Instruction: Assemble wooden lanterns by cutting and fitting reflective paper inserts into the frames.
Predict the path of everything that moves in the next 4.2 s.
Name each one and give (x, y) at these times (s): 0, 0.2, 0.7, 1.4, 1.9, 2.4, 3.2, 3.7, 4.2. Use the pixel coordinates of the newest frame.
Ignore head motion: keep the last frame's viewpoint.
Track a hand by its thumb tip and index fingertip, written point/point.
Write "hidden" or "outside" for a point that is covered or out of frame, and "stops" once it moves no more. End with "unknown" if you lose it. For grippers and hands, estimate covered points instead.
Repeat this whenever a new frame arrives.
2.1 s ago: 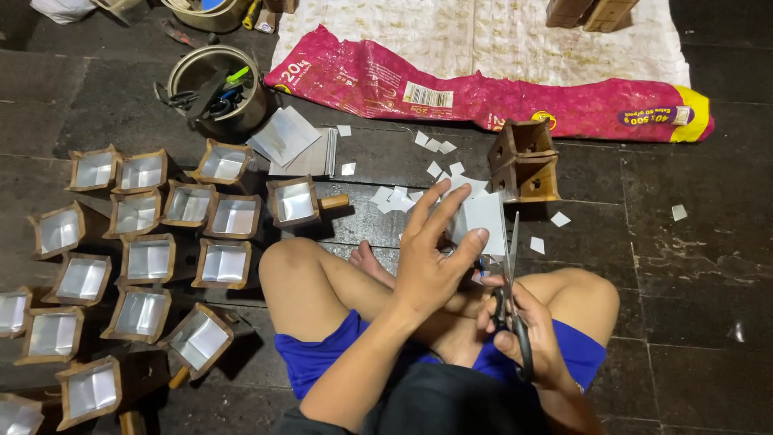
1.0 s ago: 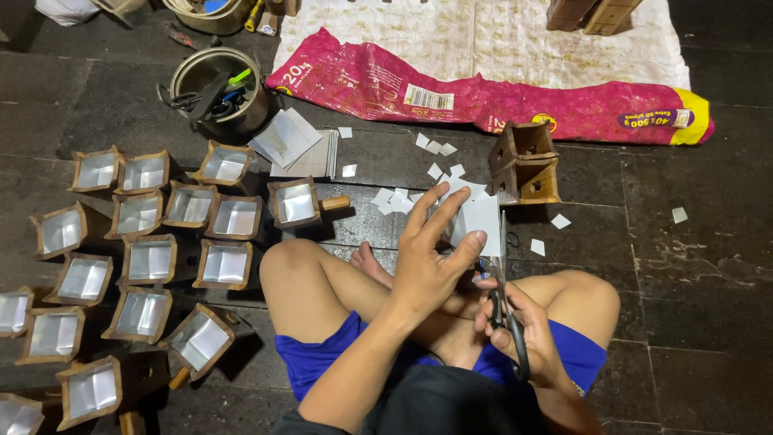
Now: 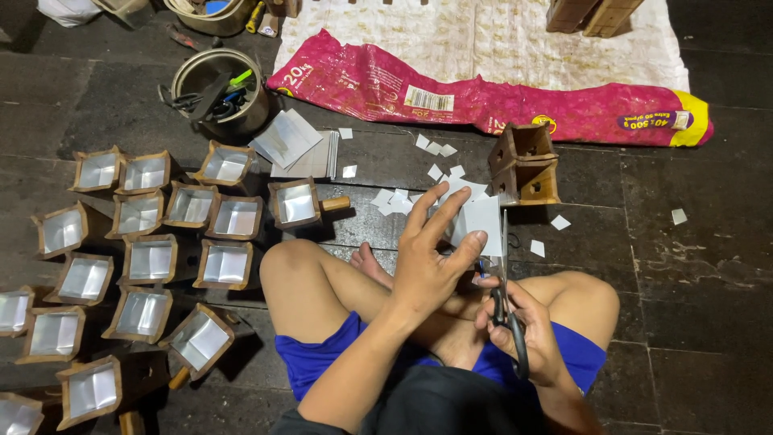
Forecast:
folded reflective paper insert: (481, 226) (481, 226) (483, 225) (483, 224) (483, 226) (490, 229) (490, 232) (491, 236) (495, 246)
left hand: (479, 236)/(468, 194) (479, 235)/(467, 194) (482, 234)/(471, 193) (482, 234)/(471, 193) (483, 238)/(470, 196) (492, 244)/(482, 199) (491, 242)/(482, 200) (492, 245)/(483, 203) (497, 257)/(490, 212)
right hand: (490, 331)/(480, 279) (494, 331)/(481, 278) (493, 327)/(482, 278) (496, 326)/(486, 283) (497, 330)/(488, 284) (500, 317)/(492, 285) (492, 317)/(493, 281) (489, 315)/(489, 305) (502, 323)/(495, 295)

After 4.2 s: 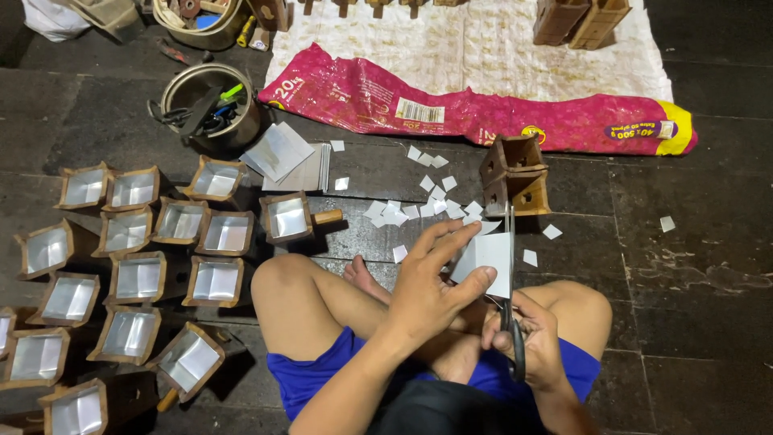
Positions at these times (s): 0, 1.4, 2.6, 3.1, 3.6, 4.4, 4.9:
black-handled scissors: (510, 308) (493, 260) hidden hidden hidden hidden hidden
folded reflective paper insert: (486, 261) (413, 242) (528, 267) (582, 254) (522, 276) (474, 240) (474, 242)
left hand: (488, 272)/(480, 227) (369, 238)/(394, 221) (464, 397)/(486, 357) unknown
right hand: (494, 338)/(488, 308) (520, 259)/(524, 264) (530, 305)/(553, 257) (564, 292)/(615, 243) (499, 320)/(537, 271) (473, 270)/(526, 206) (480, 266)/(496, 226)

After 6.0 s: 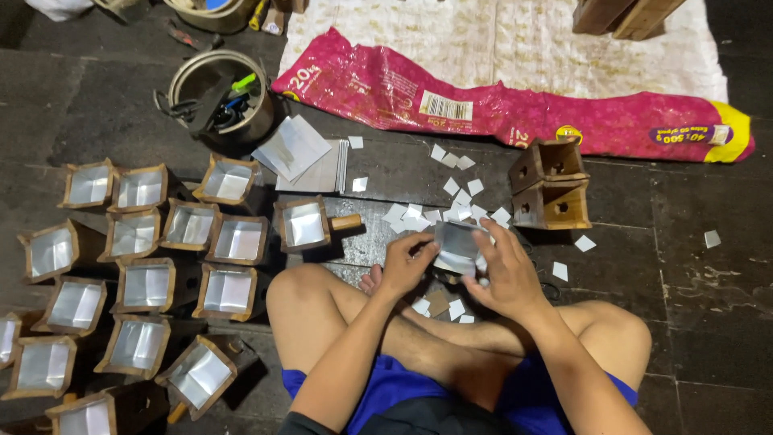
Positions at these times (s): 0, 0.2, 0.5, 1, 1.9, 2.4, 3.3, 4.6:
folded reflective paper insert: (459, 248) (455, 268) (472, 317) (523, 269) (541, 258) (532, 255) (519, 268) (461, 262)
wooden lantern frame: (443, 271) (457, 244) (457, 244) (457, 244) (433, 237) (418, 230) (484, 226) (456, 270)
left hand: (439, 243)/(436, 236) (439, 249)/(442, 243) (462, 294)/(470, 292) (474, 287)/(445, 218) (437, 246)/(409, 225) (449, 258)/(409, 243) (467, 253)/(460, 217) (444, 256)/(438, 244)
right hand: (464, 273)/(471, 231) (472, 306)/(459, 254) (472, 338)/(463, 292) (503, 292)/(530, 242) (516, 284)/(572, 237) (516, 272)/(556, 233) (499, 295)/(545, 242) (460, 298)/(457, 235)

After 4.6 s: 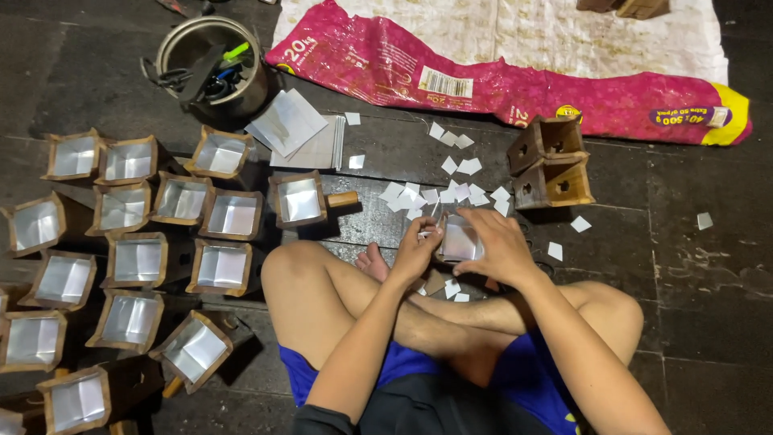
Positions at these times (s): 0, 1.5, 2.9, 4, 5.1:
folded reflective paper insert: (459, 238) (457, 239) (459, 245) (459, 242) (466, 260)
wooden lantern frame: (454, 245) (456, 244) (459, 248) (459, 244) (468, 267)
left hand: (442, 232)/(435, 221) (450, 237)/(441, 213) (448, 236)/(438, 221) (462, 263)/(434, 216) (447, 255)/(449, 236)
right hand: (458, 274)/(456, 210) (464, 257)/(466, 221) (458, 221)/(466, 220) (465, 262)/(482, 231) (463, 239)/(459, 231)

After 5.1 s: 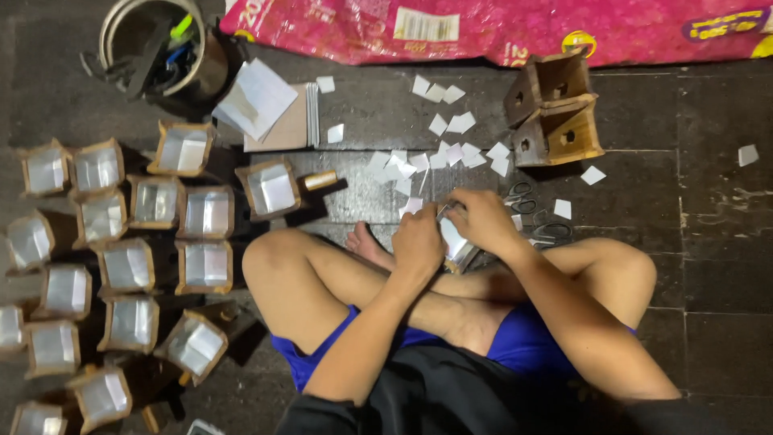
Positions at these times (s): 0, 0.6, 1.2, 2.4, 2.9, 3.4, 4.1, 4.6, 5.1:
folded reflective paper insert: (453, 237) (454, 242) (462, 245) (432, 232) (429, 213) (432, 209) (419, 217) (450, 335) (465, 406)
wooden lantern frame: (455, 244) (454, 245) (465, 249) (433, 237) (429, 215) (432, 211) (420, 218) (447, 305) (461, 372)
left hand: (432, 233)/(434, 212) (437, 239)/(427, 225) (449, 231)/(445, 213) (408, 219)/(398, 217) (417, 209)/(400, 200) (419, 212)/(402, 194) (399, 223)/(386, 201) (417, 345)/(384, 284) (423, 415)/(383, 354)
right hand: (448, 215)/(445, 206) (441, 214)/(441, 197) (459, 221)/(456, 201) (415, 208)/(405, 199) (454, 201)/(466, 179) (455, 201)/(459, 197) unknown

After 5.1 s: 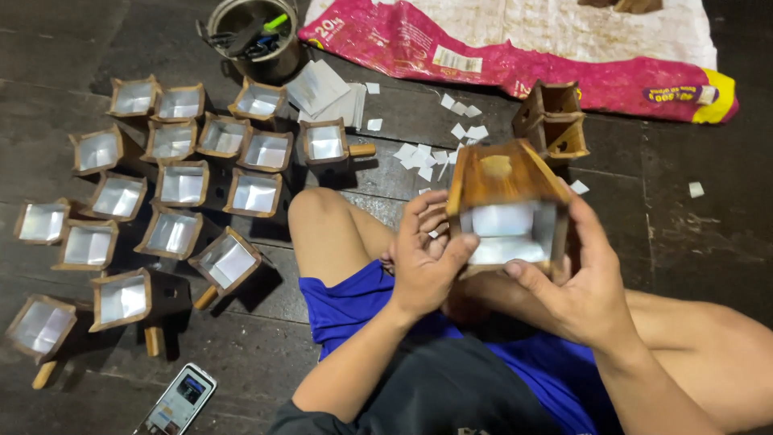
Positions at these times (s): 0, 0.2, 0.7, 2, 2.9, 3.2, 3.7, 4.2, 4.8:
folded reflective paper insert: (506, 233) (512, 226) (516, 223) (482, 184) (454, 200) (458, 198) (456, 195) (464, 197) (466, 191)
wooden lantern frame: (506, 203) (511, 211) (514, 169) (487, 148) (455, 201) (459, 196) (457, 196) (464, 198) (466, 191)
left hand: (473, 241)/(443, 200) (503, 258)/(453, 194) (498, 242)/(445, 184) (444, 202)/(438, 136) (433, 196)/(426, 186) (439, 196)/(431, 184) (435, 187)/(431, 180) (440, 191)/(435, 181) (441, 189)/(434, 178)
right hand: (515, 265)/(558, 194) (505, 255)/(544, 202) (503, 237)/(560, 194) (503, 211)/(545, 184) (474, 197)/(484, 194) (463, 194)/(483, 182) (472, 200)/(483, 187) (485, 200)/(495, 192) (485, 190)/(508, 169)

